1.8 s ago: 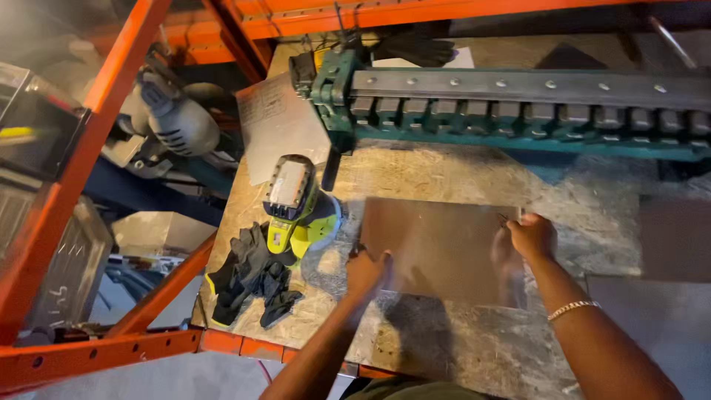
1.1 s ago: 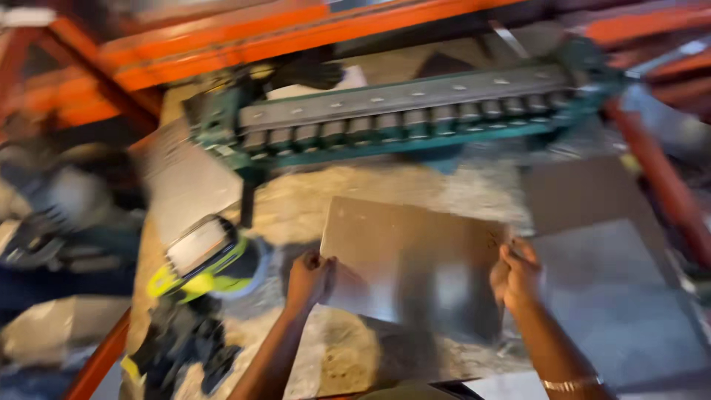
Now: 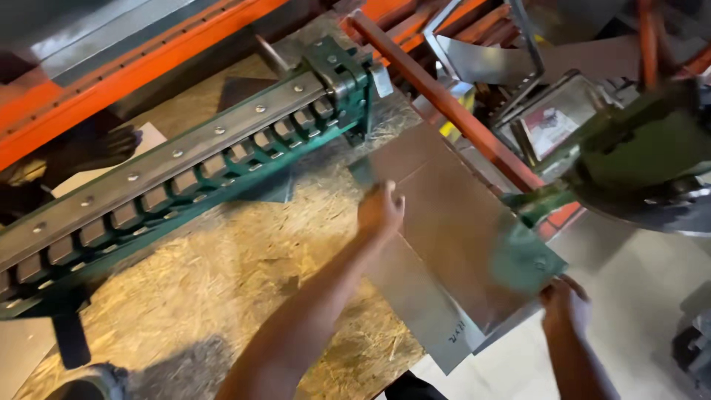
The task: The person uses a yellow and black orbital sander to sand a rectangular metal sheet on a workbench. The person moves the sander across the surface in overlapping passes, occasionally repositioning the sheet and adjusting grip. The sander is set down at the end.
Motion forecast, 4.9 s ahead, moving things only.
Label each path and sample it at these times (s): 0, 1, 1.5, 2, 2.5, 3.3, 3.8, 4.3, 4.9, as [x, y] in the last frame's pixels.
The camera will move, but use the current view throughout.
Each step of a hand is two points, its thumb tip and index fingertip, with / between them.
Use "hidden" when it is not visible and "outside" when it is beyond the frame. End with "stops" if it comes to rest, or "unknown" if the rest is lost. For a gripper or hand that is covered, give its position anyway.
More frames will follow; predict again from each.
square metal sheet marked 12x12: [420, 302] [474, 289] [326, 340] [231, 359] [221, 356] [226, 324] stops
yellow and black orbital sander: [89, 387] [89, 387] [89, 387] [89, 387] [89, 387] [105, 330] [109, 327] [188, 335] [299, 303]
left hand: [403, 199]/[393, 186] [428, 278]/[410, 270] [291, 344]/[295, 327] [181, 382]/[186, 364] [169, 370]/[175, 359] outside [108, 358]/[36, 356] [185, 343]/[165, 325] [298, 317]/[284, 290]
right hand: [546, 289]/[554, 282] [480, 349]/[477, 351] [411, 383]/[404, 391] [349, 332]/[353, 319] [326, 329]/[337, 322] [192, 354]/[195, 345] [83, 365]/[97, 370] [105, 376]/[125, 392] [271, 317]/[272, 341]

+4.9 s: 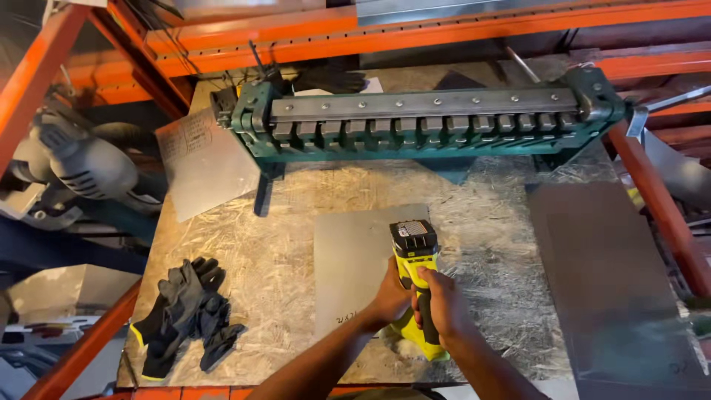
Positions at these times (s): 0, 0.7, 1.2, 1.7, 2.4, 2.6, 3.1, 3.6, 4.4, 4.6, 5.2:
square metal sheet marked 12x12: [367, 272] [392, 272] [391, 266] [382, 263] [371, 265] stops
yellow and black orbital sander: [418, 278] [467, 286] [498, 286] [506, 279] [452, 292] [446, 299] [448, 289] [442, 235] [438, 229] [449, 253] [430, 296]
left hand: [424, 286]/[412, 260] [410, 305]/[397, 267] [382, 306]/[371, 269] [379, 300]/[365, 266] [349, 295]/[349, 270] [349, 299]/[349, 269] [356, 303]/[350, 270] [358, 323]/[351, 276] stops
right hand: [421, 269]/[412, 290] [476, 297]/[477, 310] [491, 317]/[498, 326] [496, 318]/[500, 322] [447, 336]/[449, 340] [441, 346]/[446, 349] [440, 336]/[444, 340] [426, 273]/[434, 281] [425, 266]/[434, 269] [440, 295]/[447, 295] [429, 347]/[436, 349]

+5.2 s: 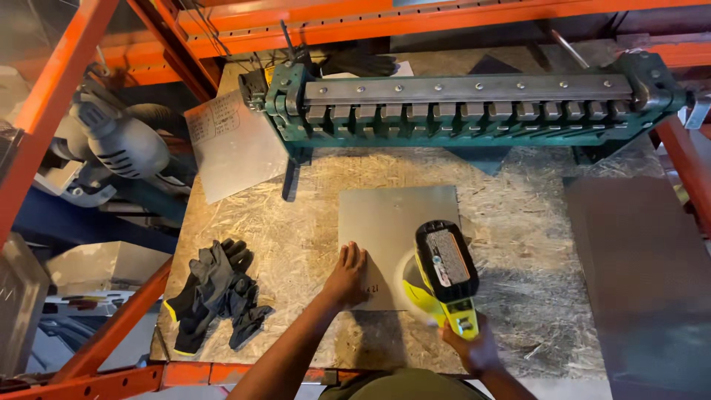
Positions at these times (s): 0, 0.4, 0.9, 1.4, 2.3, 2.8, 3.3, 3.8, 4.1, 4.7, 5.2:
yellow and black orbital sander: [442, 278] [427, 220] [445, 188] [449, 234] [421, 237] [412, 189] [430, 228] [440, 274] [415, 263] [413, 198] [440, 213]
left hand: [370, 300]/[363, 251] [367, 301]/[361, 254] [369, 302]/[363, 252] [368, 300]/[362, 251] [365, 299]/[357, 249] [370, 302]/[351, 245] [368, 304]/[353, 247] [370, 298]/[353, 241] [347, 269]/[348, 230] [367, 279]/[358, 247] [371, 286]/[358, 250]
right hand: [440, 329]/[448, 331] [421, 264]/[429, 269] [427, 225]/[435, 232] [444, 278]/[449, 280] [416, 284]/[433, 277] [403, 232]/[411, 235] [428, 271]/[434, 274] [441, 328]/[449, 325] [418, 314]/[425, 313] [408, 242]/[416, 247] [435, 254]/[441, 258]

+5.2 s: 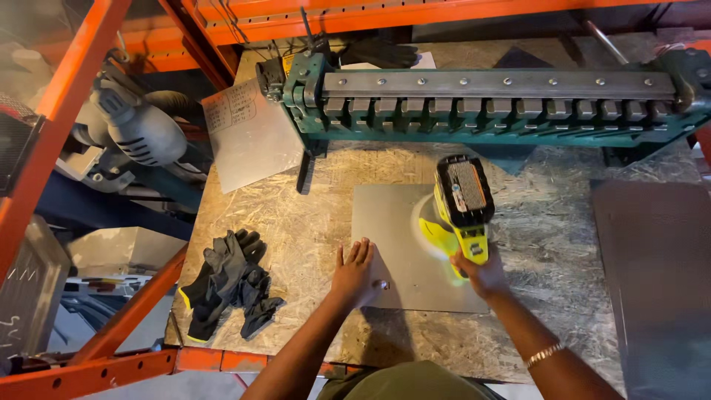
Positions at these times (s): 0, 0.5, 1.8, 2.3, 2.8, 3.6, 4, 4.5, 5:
yellow and black orbital sander: [459, 213] [468, 266] [391, 251] [401, 273] [401, 230] [384, 219] [399, 270] [413, 203] [372, 184]
left hand: [384, 284]/[371, 246] [384, 283]/[372, 243] [407, 294]/[399, 282] [411, 323]/[401, 326] [417, 274]/[411, 275] [401, 259]/[399, 260] [415, 320]/[403, 318] [425, 247]/[422, 243] [385, 222]/[382, 224]
right hand: [451, 255]/[457, 260] [462, 317]/[466, 317] [425, 312]/[416, 302] [465, 292]/[462, 262] stops

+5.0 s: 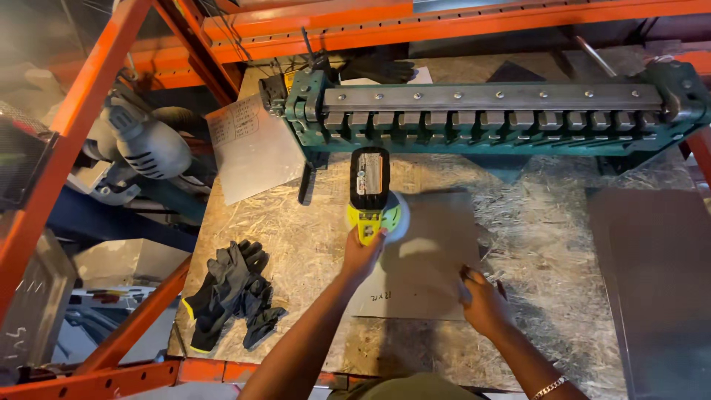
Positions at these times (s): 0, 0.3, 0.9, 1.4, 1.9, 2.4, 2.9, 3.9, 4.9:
yellow and black orbital sander: [372, 196] [376, 228] [418, 207] [370, 202] [374, 269] [389, 276] [402, 208] [363, 265] [394, 230]
left hand: [385, 232]/[383, 235] [391, 268]/[388, 270] [428, 247]/[424, 239] [386, 238]/[383, 235] [386, 316]/[381, 316] [406, 325]/[397, 325] [420, 250]/[415, 245] [377, 312]/[372, 310] [408, 273]/[405, 272]

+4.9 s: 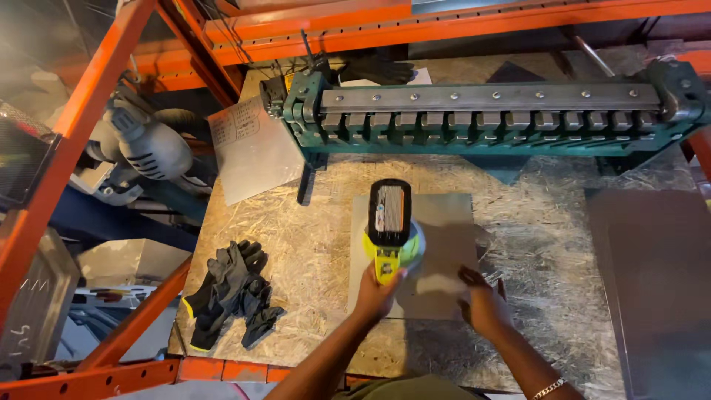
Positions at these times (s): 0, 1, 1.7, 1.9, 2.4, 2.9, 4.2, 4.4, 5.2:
yellow and black orbital sander: [390, 229] [396, 192] [468, 192] [459, 194] [394, 198] [367, 201] [445, 212] [415, 216] [375, 219]
left hand: [404, 272]/[400, 271] [421, 226]/[417, 223] [481, 232]/[477, 223] [473, 235]/[468, 224] [410, 234]/[406, 228] [384, 238]/[381, 236] [453, 256]/[452, 245] [424, 260]/[424, 251] [396, 260]/[394, 261]
right hand: [463, 302]/[459, 268] [461, 303]/[459, 270] [461, 302]/[461, 272] [461, 303]/[460, 271] [463, 302]/[460, 269] [463, 301]/[459, 272] [463, 316]/[458, 294] stops

